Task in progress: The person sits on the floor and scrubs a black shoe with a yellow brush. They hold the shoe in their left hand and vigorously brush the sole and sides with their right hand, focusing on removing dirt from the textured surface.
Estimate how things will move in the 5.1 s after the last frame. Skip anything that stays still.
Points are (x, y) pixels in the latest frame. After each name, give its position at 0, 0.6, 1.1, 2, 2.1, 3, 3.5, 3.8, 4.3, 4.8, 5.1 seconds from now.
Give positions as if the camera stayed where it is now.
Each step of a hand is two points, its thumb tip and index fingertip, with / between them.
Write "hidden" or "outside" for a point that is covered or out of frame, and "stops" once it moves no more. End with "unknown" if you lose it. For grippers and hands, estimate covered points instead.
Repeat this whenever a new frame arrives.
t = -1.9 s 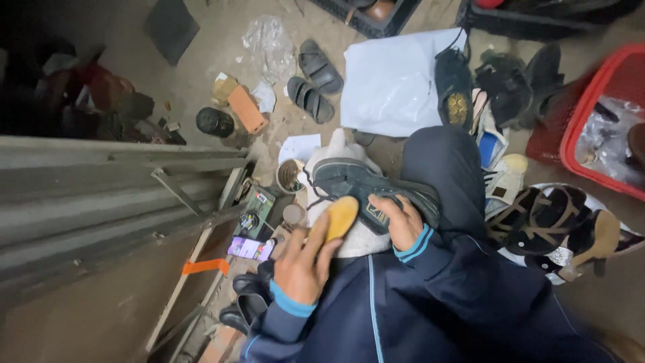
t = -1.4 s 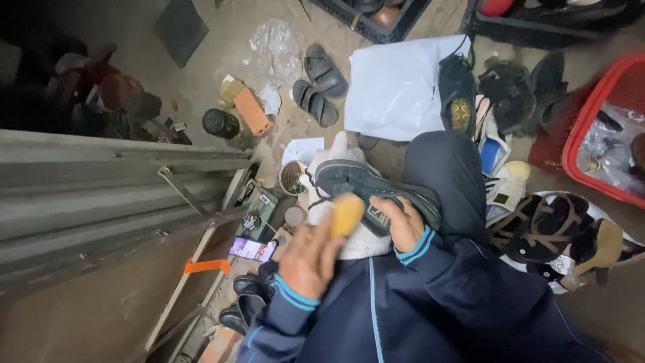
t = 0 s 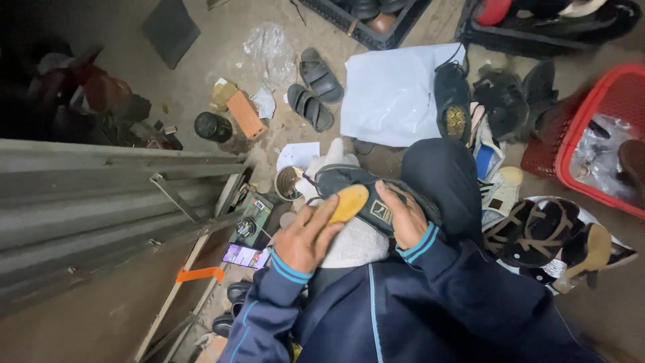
yellow oval shoe brush: (345, 206) (342, 195) (339, 194) (358, 224) (328, 204) (334, 229) (306, 223) (318, 214) (296, 202) (319, 198) (300, 210)
black sneaker with gold logo: (375, 198) (375, 196) (375, 196) (374, 198) (376, 205) (368, 211) (383, 207) (384, 205) (382, 190) (388, 194) (390, 194)
left hand: (341, 225)/(336, 199) (336, 216)/(331, 191) (333, 214)/(325, 192) (351, 243)/(346, 212) (325, 226)/(313, 197) (332, 248)/(322, 217) (306, 237)/(295, 215) (317, 233)/(308, 214) (296, 219)/(283, 199) (322, 215)/(306, 192) (301, 226)/(291, 200)
right hand: (372, 178)/(377, 176) (379, 173)/(373, 174) (369, 170)/(376, 173) (366, 230)/(362, 214) (360, 235)/(357, 214) (355, 239)/(354, 213) (369, 233)/(374, 222) (371, 220)/(372, 210) (404, 189)/(398, 205) (395, 185)/(395, 180) (404, 201)/(399, 184)

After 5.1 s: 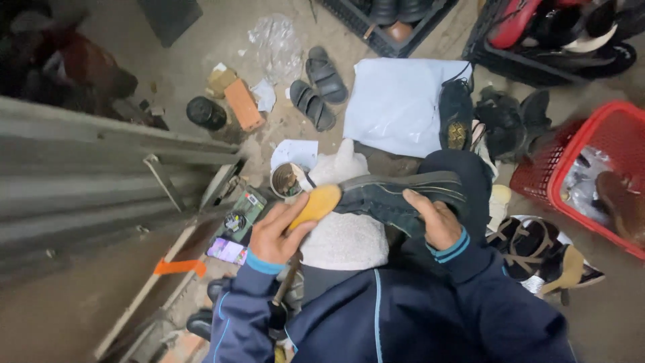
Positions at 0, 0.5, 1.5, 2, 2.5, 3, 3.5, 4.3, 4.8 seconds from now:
yellow oval shoe brush: (314, 207) (348, 200) (277, 249) (314, 217) (332, 205) (325, 210) (334, 200) (355, 209) (350, 217)
black sneaker with gold logo: (397, 200) (408, 201) (360, 190) (395, 178) (396, 175) (382, 173) (372, 181) (372, 190) (370, 208)
left hand: (313, 223)/(306, 195) (347, 219)/(346, 193) (286, 264)/(268, 245) (321, 232)/(300, 202) (337, 223)/(319, 191) (330, 231)/(310, 196) (339, 218)/(324, 184) (358, 229)/(348, 190) (346, 237)/(347, 201)
right hand: (412, 207)/(406, 191) (401, 207)/(396, 200) (348, 204)/(399, 226) (373, 204)/(409, 215) (366, 210)/(369, 198) (359, 211)/(405, 216) (360, 208)/(397, 208) (379, 177)/(379, 156) (375, 174)/(364, 164)

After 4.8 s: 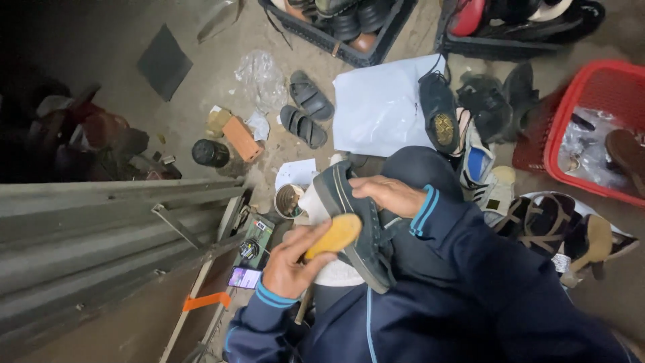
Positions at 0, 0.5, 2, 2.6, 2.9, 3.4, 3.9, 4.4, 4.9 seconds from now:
yellow oval shoe brush: (334, 237) (335, 232) (304, 209) (304, 201) (299, 209) (293, 216) (292, 216) (311, 222) (297, 198)
black sneaker with gold logo: (360, 222) (364, 226) (356, 230) (354, 235) (349, 232) (349, 196) (336, 201) (338, 206) (339, 206)
left hand: (334, 257)/(328, 222) (339, 254)/(332, 221) (308, 229)/(293, 203) (310, 216)/(293, 193) (307, 222)/(286, 200) (300, 227)/(280, 207) (300, 229)/(278, 208) (324, 233)/(296, 213) (312, 206)/(280, 190)
right hand: (356, 191)/(348, 181) (359, 187)/(341, 188) (362, 169)/(339, 188) (327, 231)/(329, 185) (329, 231)/(320, 190) (329, 223)/(324, 211) (327, 214)/(316, 200) (323, 185)/(319, 182) (330, 177)/(328, 180)

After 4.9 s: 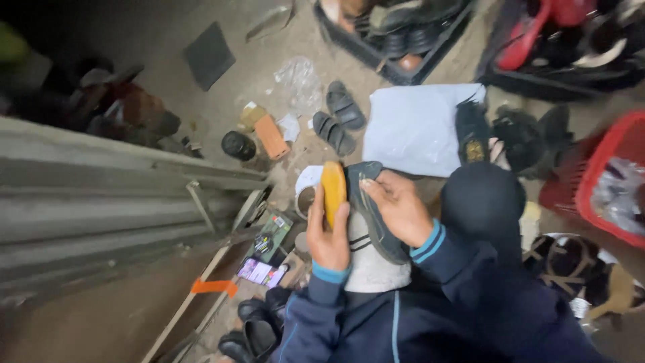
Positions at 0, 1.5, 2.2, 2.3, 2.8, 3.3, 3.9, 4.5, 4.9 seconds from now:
yellow oval shoe brush: (334, 195) (329, 242) (336, 226) (362, 248) (348, 231) (336, 228) (321, 205) (320, 195) (335, 202)
black sneaker with gold logo: (371, 210) (356, 193) (361, 200) (357, 196) (361, 201) (362, 206) stops
left hand: (347, 205)/(318, 184) (336, 256)/(317, 230) (338, 245)/(323, 216) (359, 267)/(353, 237) (348, 251)/(340, 221) (337, 243)/(324, 215) (332, 232)/(324, 204) (323, 210)/(311, 184) (336, 219)/(326, 194)
right hand: (367, 180)/(363, 183) (364, 252)/(374, 233) (373, 198)/(391, 235) (369, 199)/(384, 224) (377, 202)/(391, 239) (372, 196)/(353, 221) (355, 244)/(353, 206) (352, 241)/(349, 220) (347, 227)/(350, 226)

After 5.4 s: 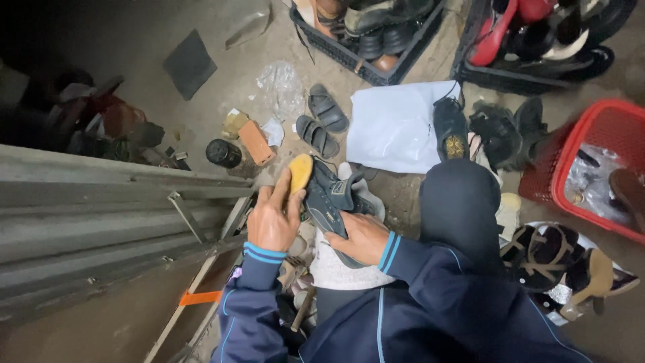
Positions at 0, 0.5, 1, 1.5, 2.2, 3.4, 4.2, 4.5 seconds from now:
yellow oval shoe brush: (298, 177) (310, 200) (313, 225) (315, 230) (306, 208) (291, 215) (308, 224) (305, 217)
black sneaker with gold logo: (331, 208) (339, 206) (340, 205) (337, 202) (333, 205) (331, 211) (333, 214) (331, 221)
left hand: (301, 194)/(288, 172) (313, 218)/(302, 194) (318, 242)/(299, 215) (319, 245)/(301, 220) (312, 221)/(294, 200) (296, 229)/(278, 207) (311, 238)/(299, 213) (310, 236)/(297, 212)
right hand: (326, 232)/(330, 223) (326, 211)/(326, 209) (342, 195)/(334, 205) (358, 186)/(333, 177) (345, 177)/(318, 168) (330, 209)/(331, 213) (331, 208)/(328, 209) (323, 217)/(316, 214)

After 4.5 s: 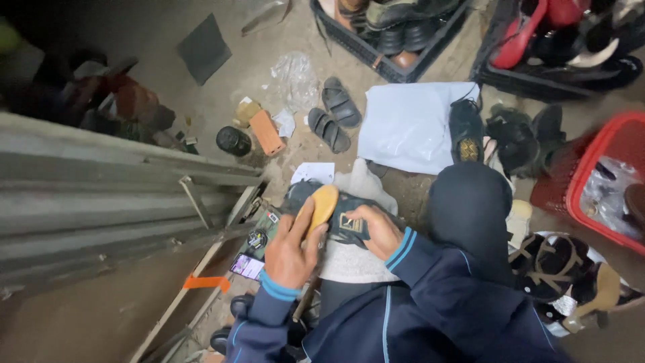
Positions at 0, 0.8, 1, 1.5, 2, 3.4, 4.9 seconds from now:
yellow oval shoe brush: (319, 210) (301, 196) (282, 191) (289, 232) (289, 226) (298, 194) (337, 240)
black sneaker with gold logo: (344, 216) (343, 210) (339, 209) (334, 214) (336, 217) (341, 210) (340, 201)
left hand: (323, 229)/(311, 203) (302, 215)/(291, 190) (287, 209)/(273, 188) (291, 251)/(279, 221) (292, 240)/(283, 218) (302, 213)/(288, 188) (339, 259)/(330, 234)
right hand: (337, 211)/(329, 207) (346, 207)/(339, 203) (343, 202)/(336, 198) (342, 208)/(327, 201) (333, 208)/(327, 212) (345, 202)/(335, 199) (392, 167)/(329, 175)

